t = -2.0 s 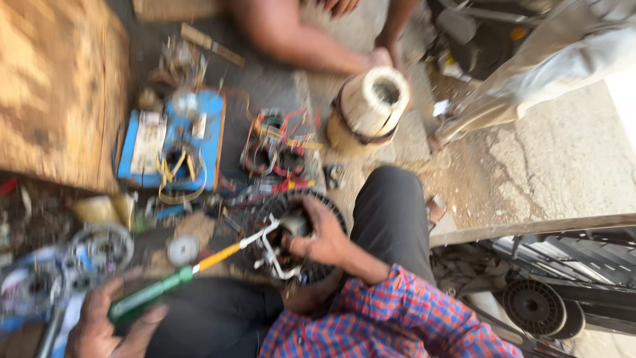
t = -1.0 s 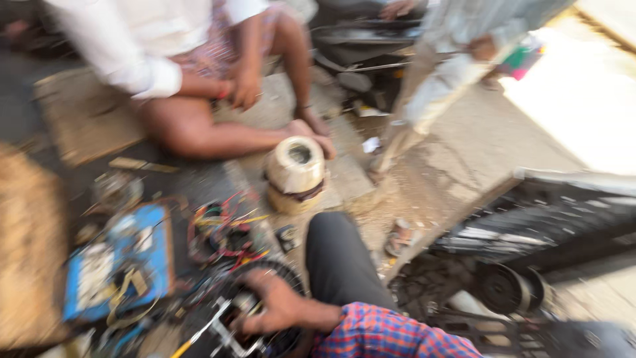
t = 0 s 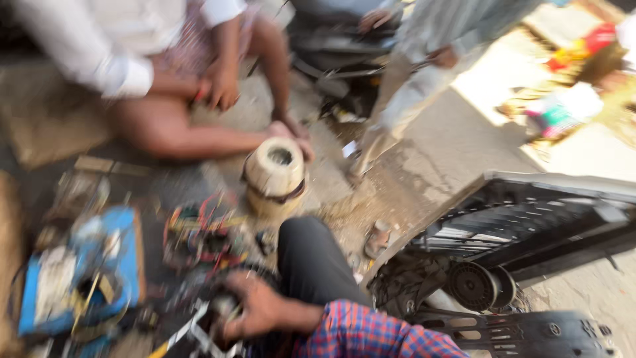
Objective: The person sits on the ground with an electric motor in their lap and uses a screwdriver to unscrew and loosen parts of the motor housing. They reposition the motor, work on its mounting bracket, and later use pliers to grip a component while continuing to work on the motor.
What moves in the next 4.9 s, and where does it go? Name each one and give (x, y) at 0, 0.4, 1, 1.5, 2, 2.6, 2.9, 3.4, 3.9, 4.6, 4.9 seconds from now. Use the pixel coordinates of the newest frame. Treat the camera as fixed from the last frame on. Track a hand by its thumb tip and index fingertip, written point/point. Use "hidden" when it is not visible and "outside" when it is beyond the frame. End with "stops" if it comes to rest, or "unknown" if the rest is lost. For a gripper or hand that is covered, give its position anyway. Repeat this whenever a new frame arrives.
electric motor with metal bracket: (219, 320) (236, 317) (234, 317) (232, 316) (233, 318) (232, 317) (237, 313) (241, 304) (240, 299) stops
right hand: (218, 330)/(214, 288) (233, 326)/(226, 285) (233, 325)/(227, 280) (234, 323)/(225, 279) (230, 322)/(225, 281) (260, 350)/(221, 288) (270, 341)/(226, 287) (266, 323)/(226, 284) (258, 321)/(226, 283) (261, 320)/(226, 281) (263, 321)/(228, 280)

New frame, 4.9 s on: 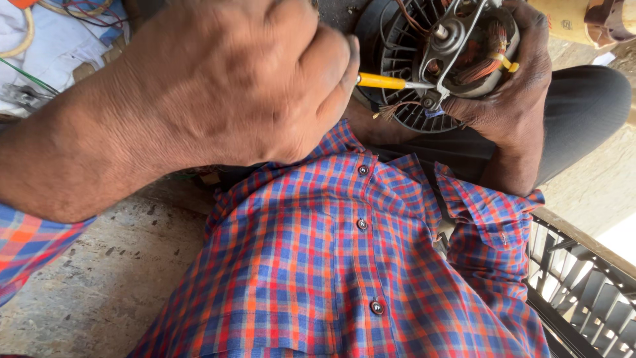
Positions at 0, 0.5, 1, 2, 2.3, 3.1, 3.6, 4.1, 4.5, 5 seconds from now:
green-handled screwdriver with yellow shaft: (364, 80) (400, 100) (401, 88) (403, 62) (448, 57) (422, 63) (411, 49) (396, 53) (385, 69) (386, 58)
electric motor with metal bracket: (469, 50) (470, 47) (467, 48) (441, 56) (443, 56) (438, 64) (434, 58) (431, 61) (435, 59) (437, 56)
left hand: (324, 65)/(286, 64) (343, 136)/(315, 120) unknown
right hand: (434, 96)/(499, 15) (437, 94)/(498, 16) (434, 91)/(500, 13) (418, 105)/(485, 12) (417, 108)/(486, 12) (414, 102)/(486, 16) (412, 107)/(483, 19) (413, 106)/(480, 19) (413, 105)/(482, 19) (409, 103)/(479, 18)

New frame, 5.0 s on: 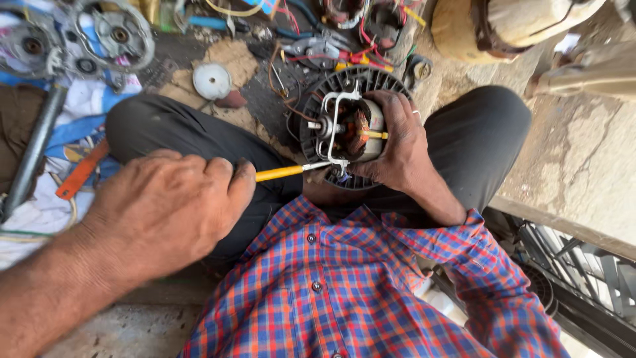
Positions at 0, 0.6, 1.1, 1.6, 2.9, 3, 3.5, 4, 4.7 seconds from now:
green-handled screwdriver with yellow shaft: (260, 176) (276, 155) (222, 134) hidden (296, 100) stops
electric motor with metal bracket: (353, 129) (346, 136) (374, 122) (436, 144) (388, 136) (388, 138) (372, 146) (371, 160) (363, 146)
red-handled pliers: hidden hidden hidden hidden (16, 262) (58, 253) (352, 187) (341, 148) (233, 177)
left hand: (220, 201)/(229, 168) (210, 170)/(249, 149) (217, 149)/(213, 120) (274, 105)/(256, 86) (101, 248)/(76, 226) (102, 240)/(68, 209) (320, 195)/(332, 146) (300, 160)/(323, 105) (200, 209)/(198, 192)
right hand: (350, 168)/(368, 95) (350, 166)/(367, 100) (368, 166)/(391, 99) (403, 163)/(417, 112) (363, 182)/(396, 103) (361, 183)/(393, 103) (368, 184)/(378, 107) (357, 205)/(374, 117) (357, 160)/(392, 108)

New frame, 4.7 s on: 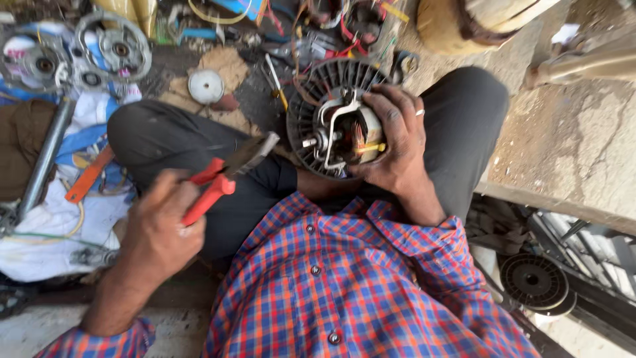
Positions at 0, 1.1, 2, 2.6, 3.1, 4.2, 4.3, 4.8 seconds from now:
electric motor with metal bracket: (348, 134) (346, 137) (335, 142) (332, 147) (336, 143) (334, 134) (333, 134) (337, 130)
red-handled pliers: (227, 174) (244, 178) (239, 181) (250, 214) (256, 212) (174, 191) (114, 185) (145, 223)
left hand: (196, 206)/(193, 189) (208, 220)/(215, 197) (204, 216)/(194, 213) (233, 249)/(218, 257) (234, 249)/(215, 256) (165, 230)/(158, 226) (126, 224)/(119, 225) (135, 192)/(113, 188)
right hand: (345, 150)/(370, 94) (343, 144)/(358, 101) (338, 149)/(341, 106) (337, 146)/(332, 111) (334, 147)/(336, 110) (347, 143)/(341, 91) (345, 146)/(341, 86) (403, 119)/(414, 87)

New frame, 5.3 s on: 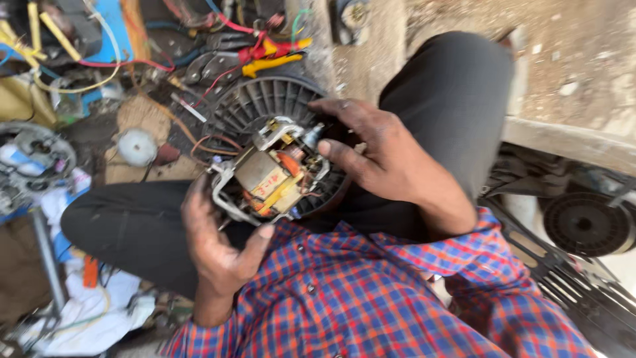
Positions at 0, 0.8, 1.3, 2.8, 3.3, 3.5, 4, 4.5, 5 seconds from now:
left hand: (268, 225)/(204, 175) (239, 217)/(228, 215) (237, 220)/(238, 221) (235, 218)/(240, 223) (238, 219)/(232, 214) (235, 216)/(234, 213) (231, 216)/(225, 201) (140, 230)/(97, 207) (142, 221)/(133, 219)
right hand: (324, 148)/(316, 105) (326, 143)/(313, 116) (324, 142)/(311, 116) (321, 142)/(311, 118) (321, 140)/(311, 116) (322, 139)/(312, 115) (328, 132)/(318, 107) (363, 96)/(360, 64) (369, 91)/(369, 62)

